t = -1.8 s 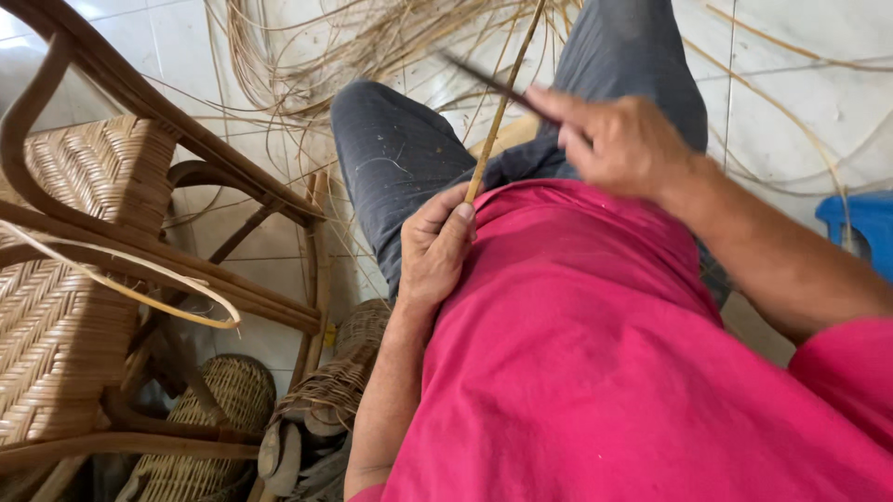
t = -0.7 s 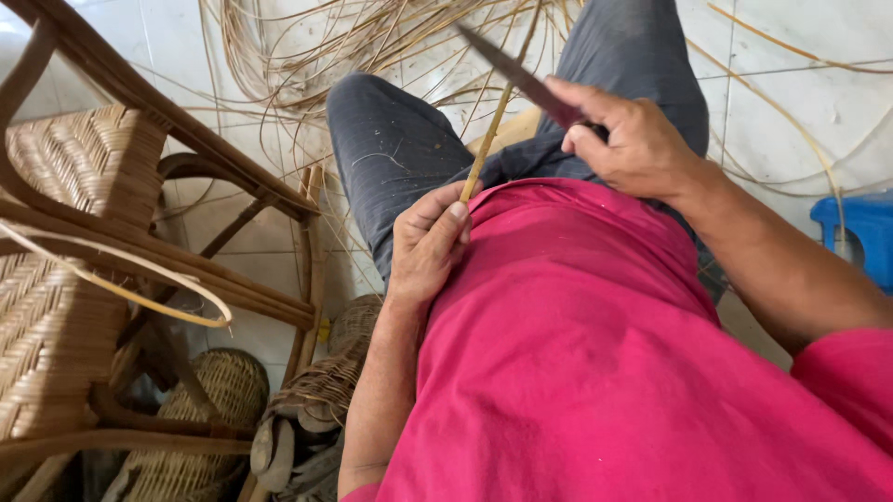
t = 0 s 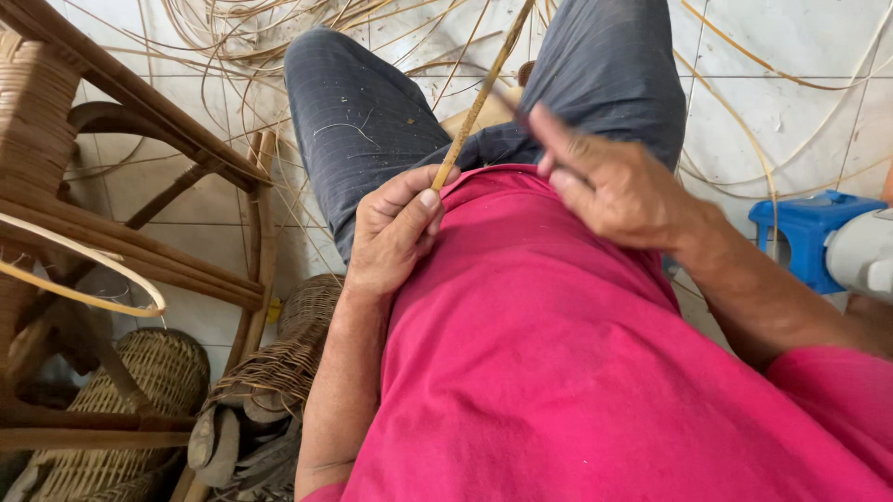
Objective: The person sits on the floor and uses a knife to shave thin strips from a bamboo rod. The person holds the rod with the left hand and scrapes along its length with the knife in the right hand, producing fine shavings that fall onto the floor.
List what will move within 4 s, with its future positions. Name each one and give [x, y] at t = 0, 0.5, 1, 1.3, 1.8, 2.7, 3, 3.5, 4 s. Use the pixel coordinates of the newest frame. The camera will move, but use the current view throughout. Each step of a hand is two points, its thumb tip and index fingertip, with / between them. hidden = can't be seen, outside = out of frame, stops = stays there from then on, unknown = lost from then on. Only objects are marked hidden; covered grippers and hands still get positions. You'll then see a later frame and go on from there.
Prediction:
long knife with black handle: [519, 117] [520, 135] [505, 145] [516, 124] [505, 119] [524, 97] [527, 82] [533, 95] [534, 85]
long thin bamboo rod: [481, 95] [477, 106] [475, 110] [479, 108] [475, 106] [501, 99] [508, 107] [506, 121] [517, 111]
left hand: [432, 191]/[454, 174] [441, 191]/[458, 173] [442, 192]/[459, 174] [443, 190]/[462, 173] [435, 189]/[453, 169] [458, 197]/[472, 169] [461, 201]/[479, 176] [453, 215]/[477, 179] [467, 205]/[499, 173]
right hand: [557, 179]/[543, 116] [566, 182]/[544, 138] [554, 191]/[521, 147] [558, 182]/[533, 126] [556, 178]/[524, 126] [570, 157]/[529, 93] [578, 149]/[547, 83] [584, 166]/[557, 90] [584, 163]/[562, 78]

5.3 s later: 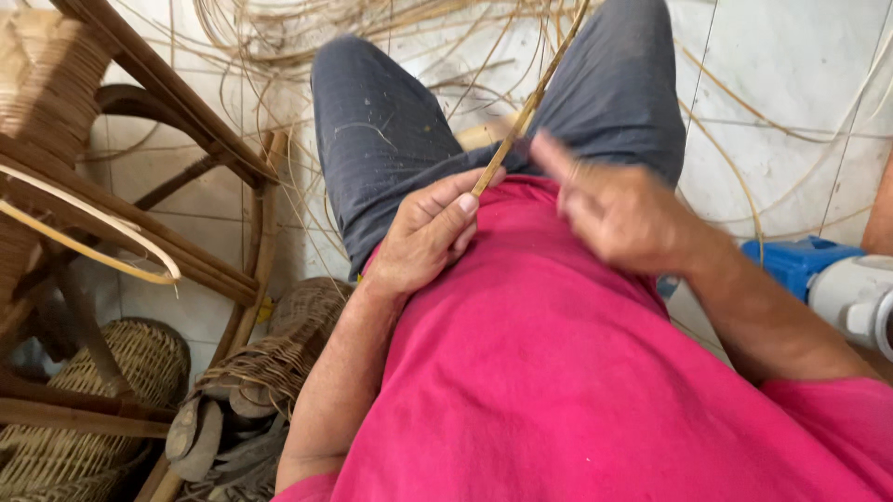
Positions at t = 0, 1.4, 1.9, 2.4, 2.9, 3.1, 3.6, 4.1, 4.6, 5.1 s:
long knife with black handle: [522, 139] [509, 160] [515, 148] [517, 144] [637, 93] [648, 98] [526, 126] [534, 119] [496, 181] [517, 177]
long thin bamboo rod: [527, 109] [531, 120] [526, 109] [535, 120] [551, 143] [559, 144] [535, 115] [533, 116] [534, 111] [531, 104]
left hand: [475, 198]/[503, 172] [490, 206]/[496, 205] [481, 200]/[495, 192] [478, 209]/[493, 208] [465, 221]/[490, 224] [473, 222]/[498, 223] [488, 184]/[504, 173] [483, 184]/[502, 176] [476, 183]/[498, 184] [474, 184]/[493, 183]
right hand: [571, 202]/[541, 138] [567, 222]/[531, 164] [566, 214]/[532, 154] [563, 202]/[529, 149] [621, 128]/[644, 14] [630, 131]/[660, 12] [569, 194]/[539, 129] [570, 186]/[551, 125] [560, 226]/[520, 184] [564, 218]/[528, 183]

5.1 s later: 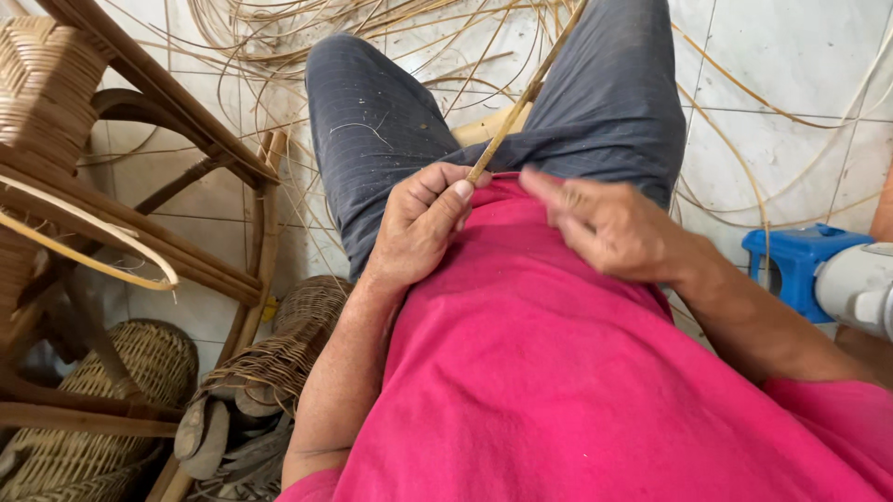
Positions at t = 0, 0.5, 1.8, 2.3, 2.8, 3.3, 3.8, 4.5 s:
long knife with black handle: [511, 176] [527, 133] [498, 159] [483, 160] [554, 96] [508, 116] [495, 204] [506, 177]
long thin bamboo rod: [522, 102] [516, 108] [517, 108] [528, 116] [525, 106] [503, 88] [499, 114] [513, 118]
left hand: [467, 185]/[486, 183] [473, 187]/[490, 187] [473, 187]/[483, 179] [466, 198]/[486, 185] [469, 174]/[493, 159] [447, 195]/[471, 181] [454, 196]/[474, 188] [463, 200]/[482, 194]
right hand: [559, 216]/[522, 181] [558, 188]/[523, 152] [550, 202]/[511, 179] [544, 206]/[502, 164] [568, 173]/[564, 84] [551, 180]/[514, 104] [552, 234]/[502, 202] [568, 216]/[530, 184]

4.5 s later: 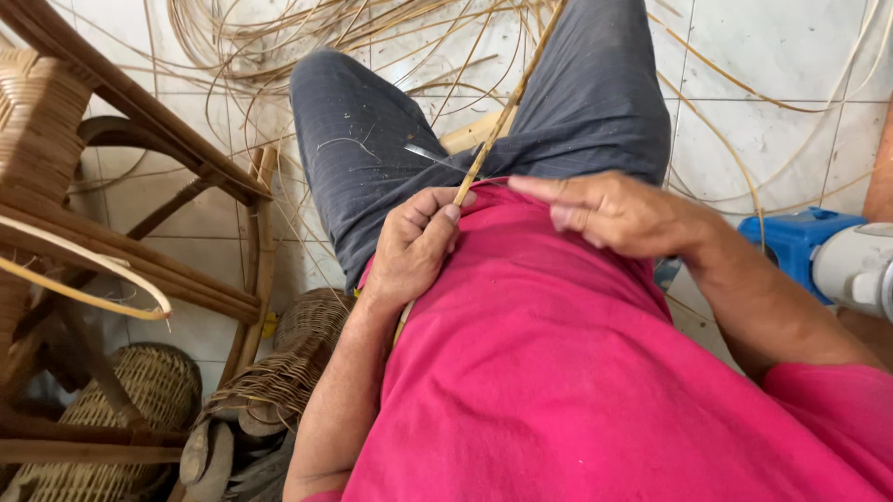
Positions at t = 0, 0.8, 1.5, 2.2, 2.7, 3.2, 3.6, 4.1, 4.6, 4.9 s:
long knife with black handle: [497, 181] [533, 130] [501, 166] [488, 196] [530, 121] [465, 167] [489, 134] [480, 131] [489, 152] [473, 186]
right hand: [560, 217]/[521, 187] [583, 167]/[549, 129] [561, 201]/[524, 174] [555, 221]/[512, 201] [557, 136]/[524, 107] [500, 191]/[453, 143] [515, 153]/[474, 113] [491, 154]/[462, 107] [517, 173]/[481, 126] [499, 205]/[454, 160]

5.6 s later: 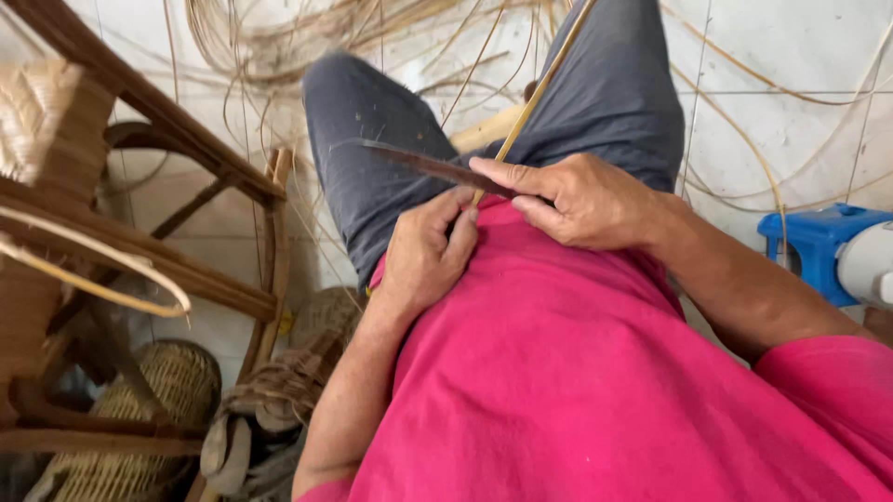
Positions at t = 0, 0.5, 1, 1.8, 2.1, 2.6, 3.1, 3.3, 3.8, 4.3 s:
long knife with black handle: [477, 181] [532, 96] [507, 90] [497, 136] [497, 142] [487, 159] [532, 103] [478, 165] outside outside
long thin bamboo rod: [522, 120] [519, 134] [514, 119] [521, 113] [518, 109] [524, 115] [515, 130] [537, 109] [531, 61] [524, 53]
left hand: [477, 210]/[491, 192] [471, 222]/[494, 201] [478, 185]/[496, 176] [476, 185]/[497, 181] [475, 183]/[493, 178] [479, 189]/[497, 186] [481, 196]/[495, 188] [480, 196]/[499, 184] [460, 188]/[484, 165] [489, 147]/[508, 145]
right hand: [515, 199]/[463, 159] [537, 126]/[517, 62] [537, 124]/[505, 61] [528, 171]/[491, 116] [527, 174]/[483, 118] [521, 187]/[477, 142] [557, 130]/[523, 73] [529, 194]/[475, 145] outside [566, 9]/outside

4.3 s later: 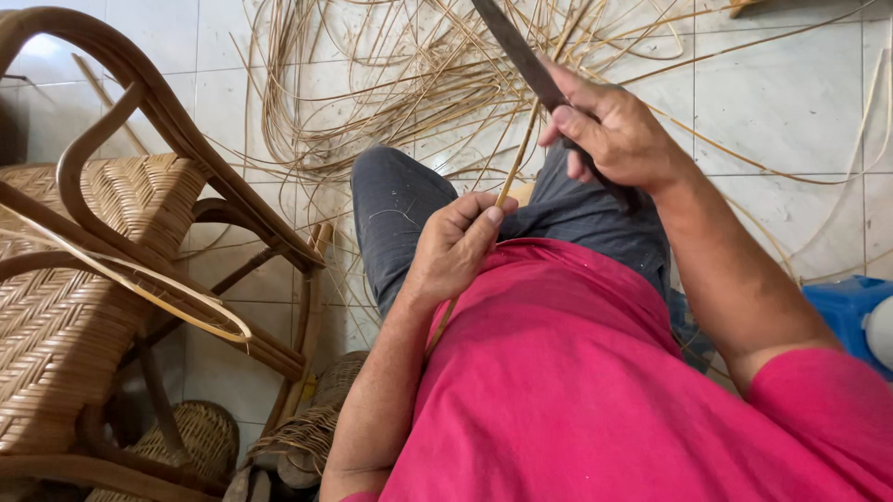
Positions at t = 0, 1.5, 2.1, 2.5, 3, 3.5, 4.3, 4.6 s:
long knife with black handle: [555, 100] [549, 223] [538, 183] [537, 185] [512, 220] [521, 187] [581, 181] [547, 201]
long thin bamboo rod: [525, 142] [538, 178] [518, 210] [521, 208] [525, 208] [529, 192] [558, 163] [545, 154]
left hand: [500, 211]/[516, 209] [501, 248]/[517, 255] [469, 212]/[475, 226] [506, 229]/[504, 241] [466, 139]/[464, 155] [512, 235]/[519, 213] [522, 215]/[533, 223] [512, 214]/[520, 222]
right hand: [554, 112]/[540, 56] [536, 240]/[508, 220] [547, 188]/[531, 187] [543, 193]/[527, 188] [523, 235]/[503, 222] [526, 200]/[517, 195] [605, 196]/[583, 169] [572, 215]/[553, 191]

